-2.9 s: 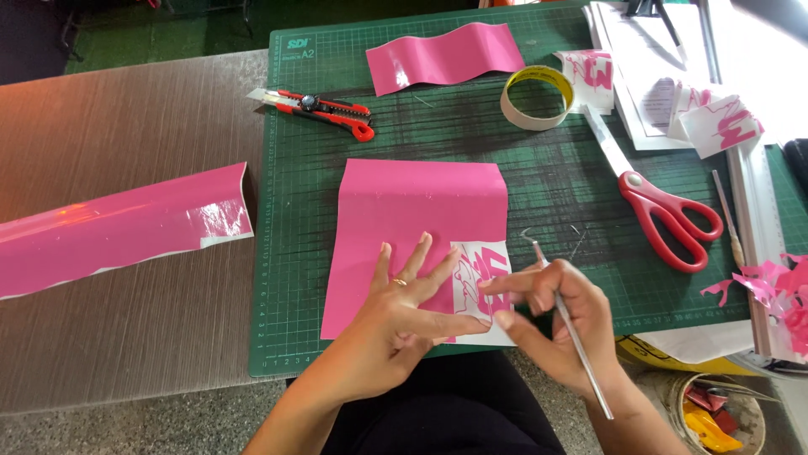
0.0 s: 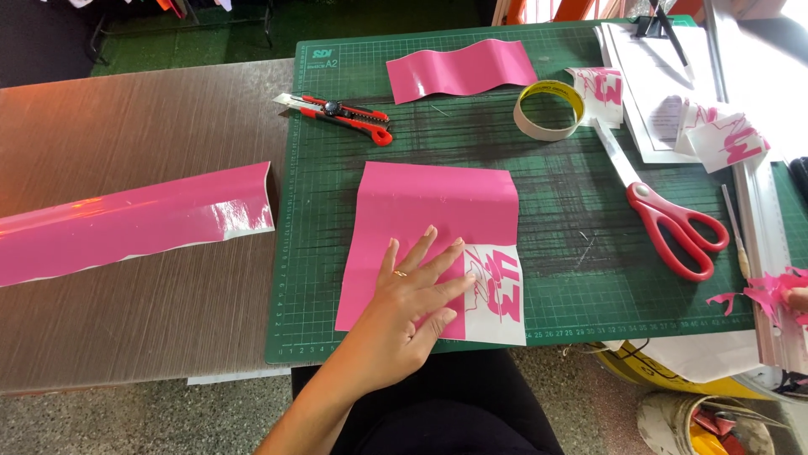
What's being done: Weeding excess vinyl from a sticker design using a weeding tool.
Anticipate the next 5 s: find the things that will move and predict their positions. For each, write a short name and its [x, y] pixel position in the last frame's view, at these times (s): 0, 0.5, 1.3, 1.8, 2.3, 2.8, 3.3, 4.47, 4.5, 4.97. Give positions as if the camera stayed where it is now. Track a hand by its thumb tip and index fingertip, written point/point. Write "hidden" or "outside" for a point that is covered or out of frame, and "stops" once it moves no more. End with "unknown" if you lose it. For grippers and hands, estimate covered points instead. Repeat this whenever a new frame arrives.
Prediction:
metal weeding tool: hidden [767, 295] [555, 321] [547, 322] [561, 296] [522, 282] [513, 289] [565, 270] [597, 269] outside
left hand: [451, 314]/[479, 281] [479, 328]/[472, 278] [483, 328]/[473, 281] [484, 327]/[474, 280] [485, 330]/[475, 288] [480, 329]/[479, 273] [481, 330]/[473, 281] [478, 332]/[472, 284] [478, 332]/[472, 283] [484, 329]/[478, 279]
right hand: [783, 292]/[801, 293] [614, 274]/[609, 267] [502, 294]/[522, 313] [500, 292]/[520, 312] [506, 266]/[515, 272] [476, 261]/[482, 261] [475, 258]/[472, 263] [539, 238]/[531, 227] [565, 237]/[554, 221] outside

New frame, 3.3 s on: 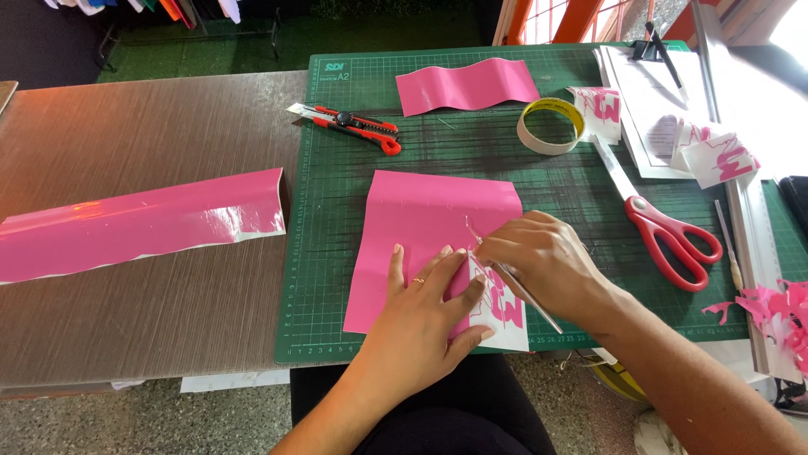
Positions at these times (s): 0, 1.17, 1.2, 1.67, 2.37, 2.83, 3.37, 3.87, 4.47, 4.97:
metal weeding tool: [520, 289] [569, 273] [600, 273] outside [655, 347] [718, 369] [623, 335] [564, 324] [557, 331] [553, 332]
left hand: [489, 329]/[481, 282] [486, 331]/[480, 285] [486, 331]/[480, 284] [492, 328]/[486, 281] [483, 326]/[475, 287] [472, 305]/[476, 260] [469, 303]/[477, 267] [468, 302]/[479, 266] stops
right hand: [484, 260]/[480, 264] [545, 242]/[537, 232] [569, 242]/[559, 226] [803, 309]/[801, 313] [601, 310]/[628, 308] [667, 385]/[688, 375] [576, 307]/[575, 299] [521, 299]/[536, 309] [515, 304]/[534, 317] [513, 307]/[532, 318]

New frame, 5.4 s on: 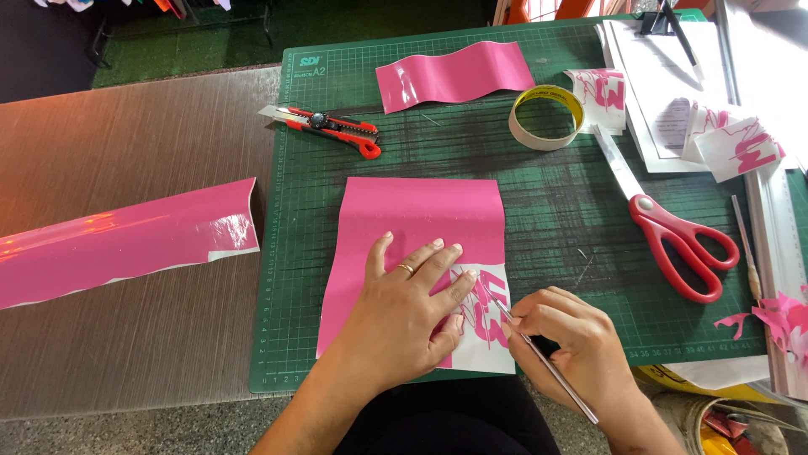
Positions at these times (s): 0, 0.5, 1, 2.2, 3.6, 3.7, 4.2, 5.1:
metal weeding tool: [545, 360] [544, 360] [550, 359] [552, 353] [597, 321] [591, 315] stops
left hand: [459, 315]/[472, 277] [458, 317]/[471, 278] [460, 319]/[465, 277] [459, 316]/[470, 275] [463, 320]/[480, 288] [469, 310]/[481, 288] [485, 284]/[478, 289] [485, 296]/[477, 296]
right hand: [501, 328]/[520, 340] [499, 335]/[515, 340] [507, 327]/[523, 337] [509, 325]/[530, 338] [541, 311]/[529, 308] [544, 310]/[529, 309] [538, 301]/[525, 306] [542, 308]/[524, 311]

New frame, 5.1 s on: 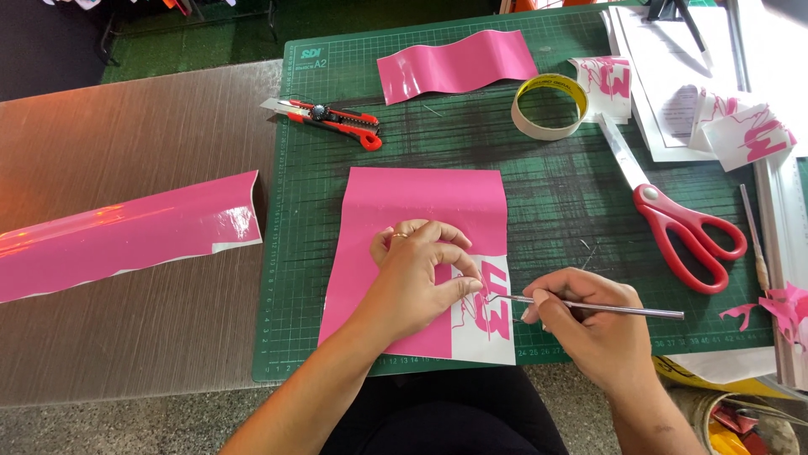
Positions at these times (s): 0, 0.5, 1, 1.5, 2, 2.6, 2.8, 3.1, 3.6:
metal weeding tool: [587, 306] [587, 306] [586, 306] [587, 305] [586, 305] [595, 312] [593, 312] [588, 311] [609, 299]
left hand: [486, 286]/[478, 287] [488, 287]/[478, 288] [488, 290]/[480, 291] [484, 307]/[477, 304] [486, 306]/[479, 304] [486, 306]/[479, 304] [486, 307]/[479, 305] [484, 308]/[477, 305] [420, 274]/[458, 261]
right hand: [544, 298]/[526, 301] [544, 298]/[526, 302] [540, 296]/[523, 300] [542, 299]/[523, 301] [542, 299]/[524, 302] [541, 304]/[525, 303] [539, 304]/[523, 304] [534, 304]/[520, 305] [556, 286]/[539, 277]

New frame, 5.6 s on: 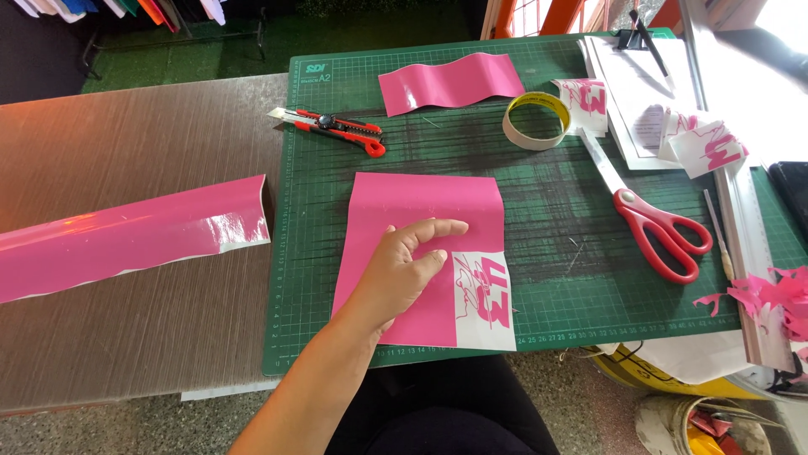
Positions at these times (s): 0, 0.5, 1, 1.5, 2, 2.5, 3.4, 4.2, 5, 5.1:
metal weeding tool: hidden hidden hidden [648, 361] [766, 300] [618, 143] [608, 142] [601, 123] [601, 274] [554, 299]
left hand: [442, 256]/[468, 228] [435, 250]/[446, 212] [415, 281]/[432, 226] [418, 277]/[430, 225] [421, 277]/[434, 224] [424, 279]/[436, 226] [425, 276]/[429, 235] [422, 275]/[431, 229] [420, 278]/[423, 225] [420, 280]/[411, 215]

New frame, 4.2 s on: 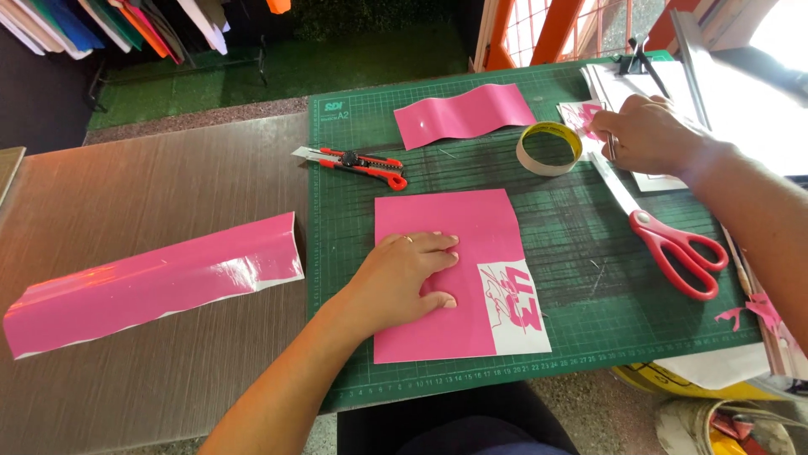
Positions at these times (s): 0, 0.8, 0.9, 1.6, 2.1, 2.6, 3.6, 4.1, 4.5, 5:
metal weeding tool: [611, 147] [630, 299] [585, 324] [534, 313] [532, 320] [521, 319] [486, 318] [474, 324] [472, 324] [492, 326]
left hand: [453, 304]/[458, 258] [451, 306]/[450, 254] [451, 309]/[438, 246] [434, 329]/[430, 238] [434, 330]/[430, 238] [434, 330]/[430, 239] [435, 330]/[430, 237] [434, 328]/[431, 238] [434, 327]/[433, 236] [433, 327]/[442, 250]
right hand: [614, 141]/[598, 138] [597, 282]/[606, 278] [548, 307]/[546, 299] [511, 304]/[514, 311] [509, 305]/[515, 314] [496, 305]/[502, 309] [465, 310]/[470, 315] [462, 316]/[472, 328] [462, 316]/[473, 329] [472, 312]/[482, 325]

